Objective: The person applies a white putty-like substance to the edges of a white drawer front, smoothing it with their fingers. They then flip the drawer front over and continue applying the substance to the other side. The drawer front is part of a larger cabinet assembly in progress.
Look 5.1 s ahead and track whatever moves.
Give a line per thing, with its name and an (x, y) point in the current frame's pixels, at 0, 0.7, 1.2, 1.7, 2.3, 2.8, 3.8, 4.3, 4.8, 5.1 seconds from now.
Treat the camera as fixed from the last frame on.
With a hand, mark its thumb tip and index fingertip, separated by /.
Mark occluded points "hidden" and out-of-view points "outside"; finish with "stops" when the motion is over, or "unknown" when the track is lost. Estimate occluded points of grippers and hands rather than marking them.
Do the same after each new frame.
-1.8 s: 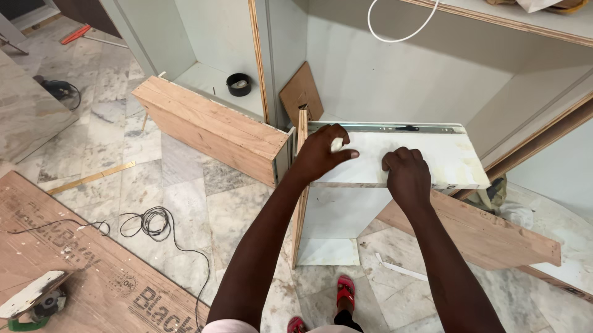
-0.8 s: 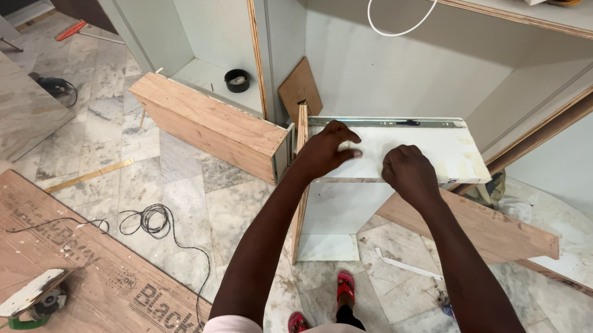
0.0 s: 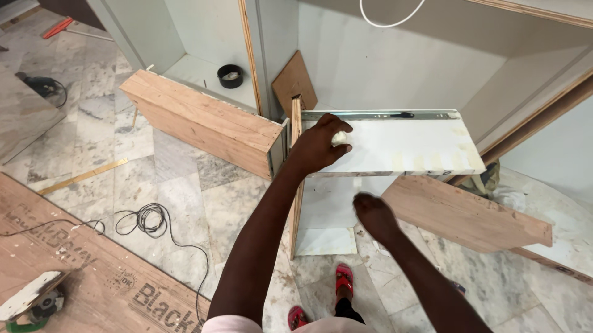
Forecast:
wad of white masking tape: (339, 139) (336, 139) (337, 131) (339, 148) (349, 144) (351, 142) (351, 136) stops
strip of masking tape: (358, 185) (350, 135) hidden hidden hidden hidden hidden hidden hidden hidden
left hand: (350, 149)/(348, 131) (348, 145)/(349, 127) (344, 142)/(348, 120) (345, 161)/(339, 137) (353, 152)/(357, 141) (359, 155)/(359, 133) (355, 127)/(359, 128) (360, 141)/(359, 129) (355, 139)/(364, 124) (353, 138)/(362, 122)
right hand: (358, 208)/(357, 203) (358, 130)/(362, 132) (377, 134)/(372, 125) (409, 158)/(403, 151) (408, 157)/(403, 155) (404, 154)/(408, 154) (360, 220)/(360, 214) (372, 138)/(377, 130) (370, 131)/(376, 133) (360, 125)/(360, 130)

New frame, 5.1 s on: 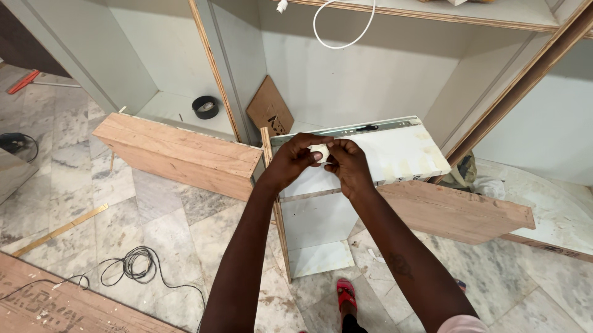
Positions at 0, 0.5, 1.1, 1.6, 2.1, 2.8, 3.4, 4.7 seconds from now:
wad of white masking tape: (320, 153) (315, 148) (311, 147) (310, 147) (310, 150) (311, 146) (308, 146) (318, 156)
strip of masking tape: hidden hidden hidden hidden hidden hidden (389, 193) (330, 154)
left hand: (323, 154)/(329, 139) (318, 160)/(319, 137) (320, 153)/(320, 142) (319, 155)/(318, 141) (320, 157)/(320, 142) (322, 152)/(318, 140) (317, 147)/(317, 141) (325, 161)/(332, 145)
right hand: (329, 141)/(330, 146) (329, 150)/(325, 154) (401, 165)/(396, 160) (400, 167)/(395, 165) (394, 169)/(396, 168) (390, 171)/(394, 164) (397, 208)/(396, 204) (336, 151)/(334, 158)

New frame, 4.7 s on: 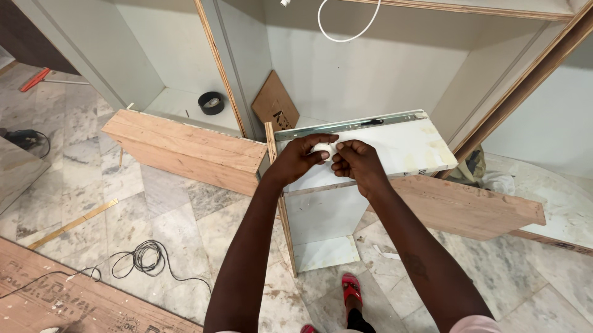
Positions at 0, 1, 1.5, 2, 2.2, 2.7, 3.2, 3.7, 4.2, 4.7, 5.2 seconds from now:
strip of masking tape: hidden hidden hidden hidden hidden hidden hidden hidden (321, 209) (336, 149) (338, 146)
left hand: (328, 154)/(335, 138) (333, 153)/(324, 143) (340, 160)/(324, 165) (335, 147)/(325, 157) (336, 148)/(326, 156) (331, 151)/(329, 137) (328, 139)/(326, 148) (329, 144)/(331, 147) (316, 128)/(331, 142) (335, 154)/(336, 143) (334, 150)/(332, 144)
right hand: (339, 144)/(337, 152) (427, 157)/(419, 152) (421, 156)/(414, 154) (412, 160)/(413, 156) (412, 156)/(413, 155) (412, 157)/(416, 159) (428, 179)/(428, 174) (394, 193)/(394, 188) (344, 205)/(345, 198) (343, 141)/(348, 145) (325, 157)/(337, 144)

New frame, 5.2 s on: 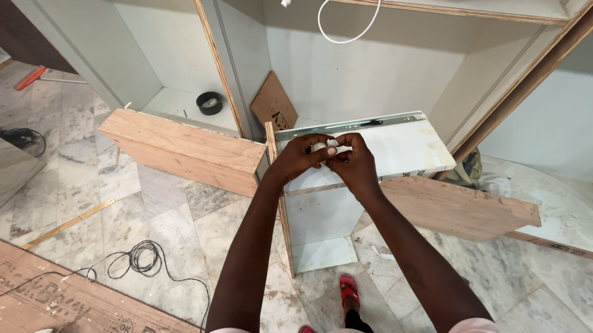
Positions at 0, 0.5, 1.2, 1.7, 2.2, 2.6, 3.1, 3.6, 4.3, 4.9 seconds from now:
wad of white masking tape: (320, 148) (324, 157) (324, 154) (326, 152) (314, 141) (314, 142) (367, 133) (379, 135) stops
strip of masking tape: hidden hidden hidden hidden hidden hidden hidden hidden (413, 166) (407, 185)
left hand: (334, 151)/(331, 145) (325, 160)/(335, 140) (330, 168)/(335, 143) (331, 163)/(330, 141) (319, 152)/(316, 134) (316, 151)/(316, 138) (381, 135)/(375, 129) (394, 132)/(386, 138) (391, 129)/(382, 131) (387, 132)/(382, 124)
right hand: (324, 157)/(336, 145) (342, 142)/(346, 142) (335, 148)/(329, 147) (339, 147)/(330, 144) (395, 152)/(386, 145) (430, 160)/(424, 153) (423, 159)/(417, 154) (419, 157)/(415, 156) (418, 160)/(422, 157) (416, 202)/(413, 198)

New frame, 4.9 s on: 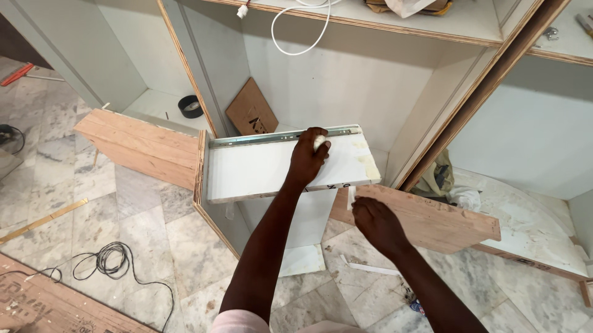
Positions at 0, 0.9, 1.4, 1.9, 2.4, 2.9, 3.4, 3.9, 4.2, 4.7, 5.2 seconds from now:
wad of white masking tape: (320, 142) (324, 148) (327, 147) (327, 148) (325, 147) (333, 147) (326, 151) (327, 147) (330, 150) stops
strip of masking tape: (351, 196) (337, 148) (341, 142) hidden hidden hidden hidden hidden hidden hidden hidden
left hand: (328, 144)/(325, 135) (315, 132)/(331, 133) (320, 147)/(331, 134) (319, 148)/(334, 137) (318, 151)/(331, 136) (332, 154)/(330, 137) (317, 139)/(332, 147) (329, 139)/(334, 131) (329, 140)/(335, 141) stops
right hand: (358, 213)/(357, 208) (347, 147)/(351, 144) (347, 143)/(352, 141) (338, 141)/(343, 141) (337, 150)/(330, 144) (355, 142)/(347, 139) (381, 174)/(376, 169) (383, 173)/(375, 170) (382, 175)/(375, 171) (380, 174)/(376, 161) (385, 168)/(380, 164)

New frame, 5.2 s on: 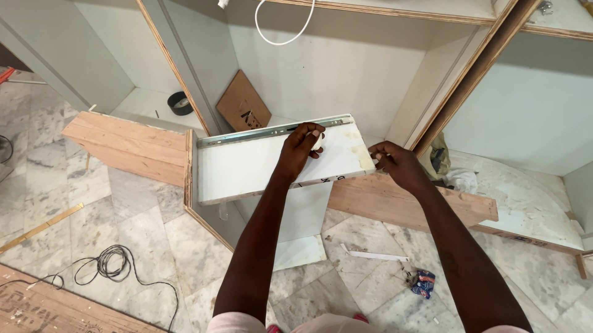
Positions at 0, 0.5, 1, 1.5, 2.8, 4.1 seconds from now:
right hand: (376, 154)/(371, 150) (366, 150)/(366, 149) (368, 152)/(368, 149) (370, 161)/(371, 157) (372, 184)/(373, 177) (333, 203)/(335, 197)

